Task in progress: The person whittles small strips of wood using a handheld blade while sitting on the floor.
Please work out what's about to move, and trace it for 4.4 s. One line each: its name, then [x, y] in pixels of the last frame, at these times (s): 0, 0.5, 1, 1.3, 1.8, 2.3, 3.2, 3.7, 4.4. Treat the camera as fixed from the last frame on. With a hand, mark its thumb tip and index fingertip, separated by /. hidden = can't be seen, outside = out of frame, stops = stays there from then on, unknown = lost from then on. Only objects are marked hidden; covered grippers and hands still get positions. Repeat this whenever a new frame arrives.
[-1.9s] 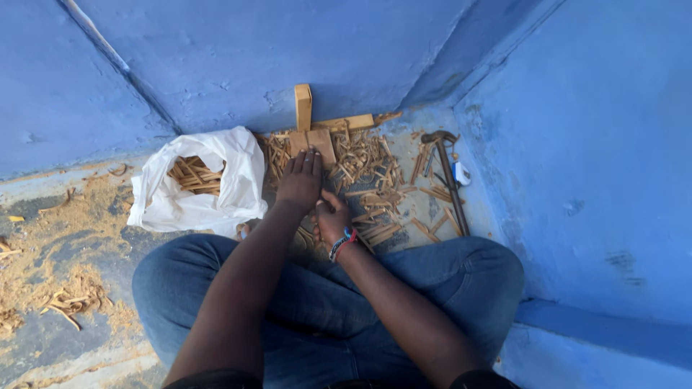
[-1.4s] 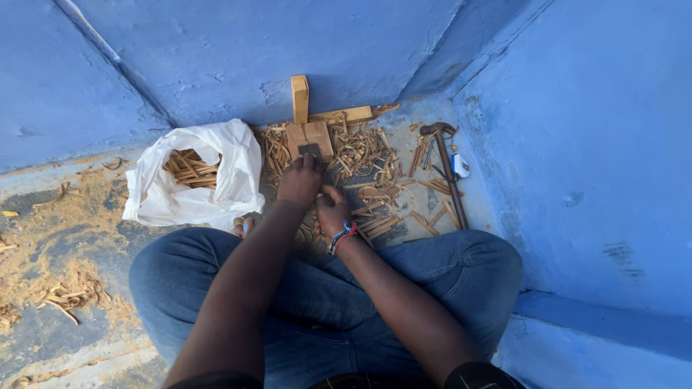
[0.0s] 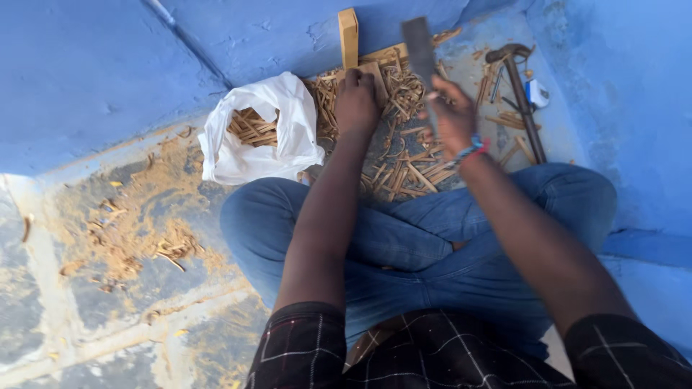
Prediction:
wide flat chisel: [426, 76] [472, 65] [479, 68] [481, 72] [456, 79] [445, 108] [444, 100] [519, 57] [510, 72]
thin wood strip: hidden hidden hidden hidden hidden [408, 108] [389, 111] hidden hidden
left hand: [367, 92]/[370, 83] [372, 116]/[368, 116] [417, 156]/[421, 146] [410, 136]/[414, 135] [404, 141]/[407, 98] [405, 113]/[410, 105] [389, 105]/[390, 88] [413, 158]/[413, 153] [423, 176]/[422, 151]
right hand: [430, 94]/[432, 78] [477, 83]/[479, 64] [483, 83]/[483, 68] [482, 82]/[484, 68] [455, 92]/[459, 80] [444, 113]/[448, 101] [442, 111]/[445, 97] [519, 66]/[524, 50] [512, 78]/[512, 66]

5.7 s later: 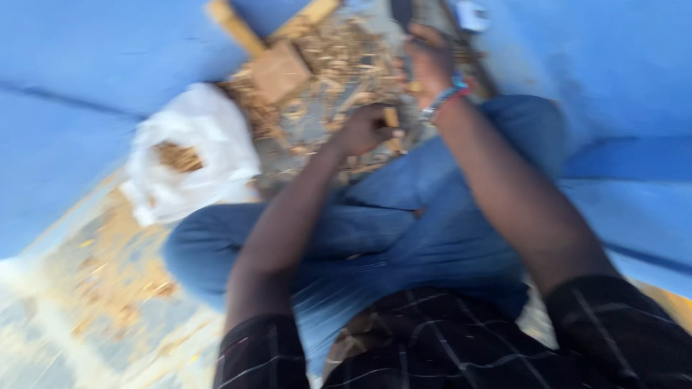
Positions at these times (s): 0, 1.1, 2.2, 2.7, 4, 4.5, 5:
wide flat chisel: [407, 32] [349, 50] [334, 72] [337, 77] [339, 77] [335, 79] [338, 86]
thin wood strip: [391, 121] [261, 59] [261, 39] hidden [287, 47] [277, 47] [270, 40]
left hand: [400, 136]/[392, 129] [261, 42]/[272, 30] [279, 54]/[274, 42] [289, 59]/[276, 44] [296, 59]/[286, 63] [302, 83]/[291, 70] [295, 75]/[290, 60]
right hand: [404, 42]/[407, 27] [349, 60]/[352, 43] [334, 87]/[337, 70] [335, 90]/[338, 75] [336, 93]/[338, 74] [337, 96]/[338, 81] [340, 101]/[342, 83]

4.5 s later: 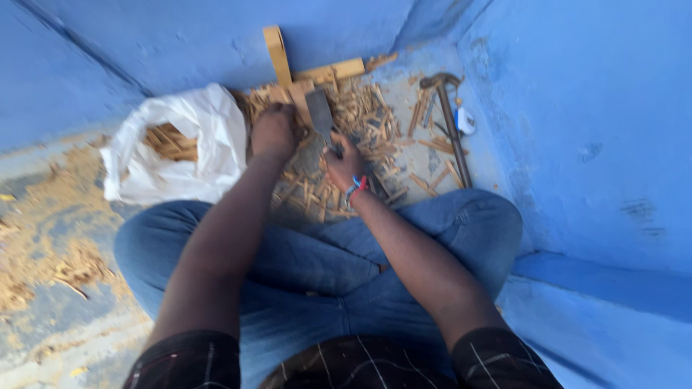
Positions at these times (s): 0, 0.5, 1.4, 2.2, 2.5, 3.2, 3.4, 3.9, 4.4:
wide flat chisel: [327, 135] [327, 141] [332, 152] [332, 154] [332, 157] [331, 148] [331, 149] [324, 133] [304, 120]
left hand: [298, 130]/[291, 116] [294, 122]/[293, 108] [302, 141]/[290, 96] [327, 139]/[321, 110] [329, 136]/[327, 113] [329, 149]/[327, 129] [328, 155]/[327, 130] [324, 143]/[322, 123] [292, 118]/[291, 91]
right hand: [325, 150]/[329, 137] [326, 155]/[331, 140] [330, 166]/[337, 146] [330, 163]/[333, 150] [331, 159]/[329, 148] [335, 164]/[334, 151] [332, 163]/[330, 154] [332, 159]/[332, 153] [308, 132]/[310, 119]

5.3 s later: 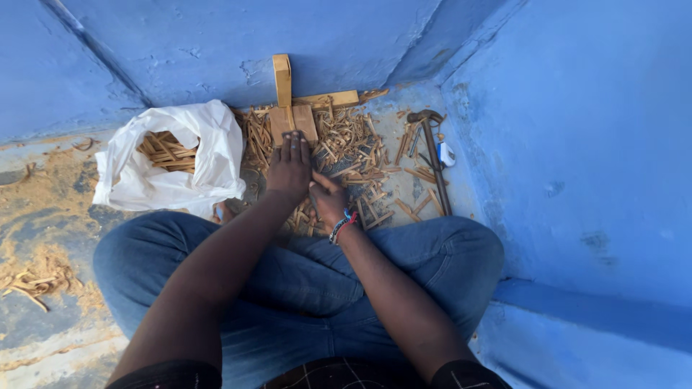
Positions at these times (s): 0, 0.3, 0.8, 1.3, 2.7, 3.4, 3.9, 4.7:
wide flat chisel: [308, 179] [301, 158] [333, 153] [322, 162] [307, 165] [305, 167] [303, 180] [303, 161]
left hand: [308, 173]/[300, 138] [298, 154]/[291, 120] [284, 150]/[282, 119] [284, 152]/[288, 145] [302, 159]/[296, 125] [301, 163]/[295, 128] [300, 177]/[294, 141] [299, 157]/[296, 133]
right hand: [310, 185]/[309, 172] [300, 163]/[299, 153] [330, 166]/[337, 153] [322, 172]/[327, 158] [302, 173]/[305, 159] [303, 178]/[306, 163] [302, 187]/[304, 173] [306, 171]/[306, 160]

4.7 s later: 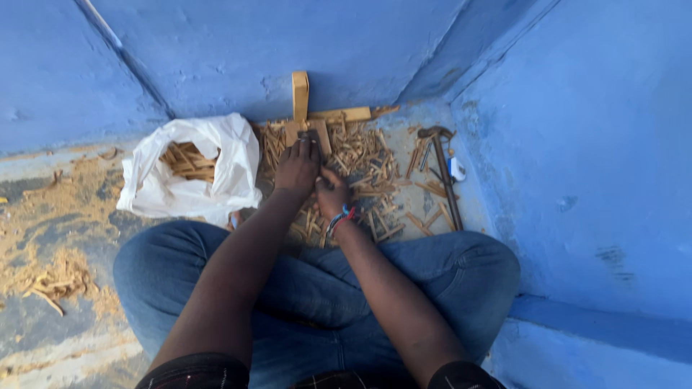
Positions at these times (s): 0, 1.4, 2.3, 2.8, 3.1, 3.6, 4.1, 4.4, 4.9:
wide flat chisel: [316, 169] [327, 170] [322, 171] [327, 180] [316, 189] [319, 190] [316, 189] [313, 181] [313, 177]
left hand: [312, 165]/[311, 141] [297, 153]/[302, 145] [301, 151]/[302, 144] [309, 179]/[309, 138] [317, 171]/[316, 144] [317, 169]/[320, 141] [314, 166]/[311, 140] [310, 165]/[309, 142] [310, 161]/[313, 137]
right hand: [318, 178]/[318, 168] [326, 178]/[329, 168] [323, 181]/[326, 169] [325, 188]/[329, 176] [316, 195]/[319, 183] [318, 196]/[318, 186] [317, 194]/[316, 185] [313, 192]/[314, 184] [310, 185]/[312, 177]

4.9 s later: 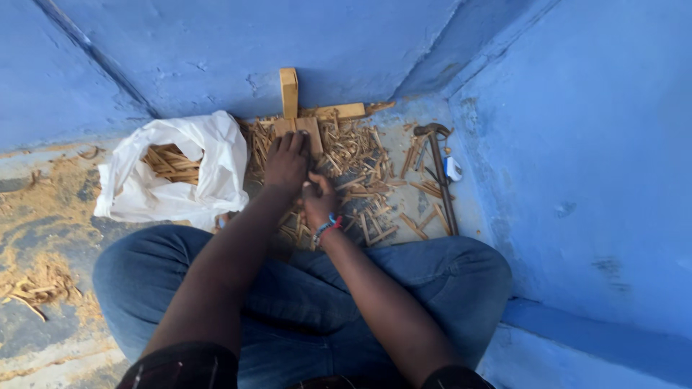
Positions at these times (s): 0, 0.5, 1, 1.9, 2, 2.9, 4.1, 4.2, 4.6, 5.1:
wide flat chisel: [307, 175] [302, 166] [299, 161] [318, 166] [317, 170] [303, 169] [335, 170] [330, 169] [317, 185] [307, 180]
left hand: [304, 159]/[305, 135] [301, 152]/[302, 141] [295, 149]/[292, 138] [302, 167]/[293, 132] [312, 181]/[303, 133] [299, 155]/[297, 127] [292, 158]/[297, 142] [293, 156]/[299, 148] [290, 151]/[295, 141] [288, 152]/[293, 139]
right hand: [304, 184]/[307, 175] [305, 174]/[306, 167] [303, 170]/[303, 163] [315, 180]/[319, 168] [316, 183]/[319, 172] [303, 174]/[306, 165] [333, 176]/[337, 166] [328, 180]/[332, 170] [318, 192]/[319, 180] [311, 189]/[310, 180]

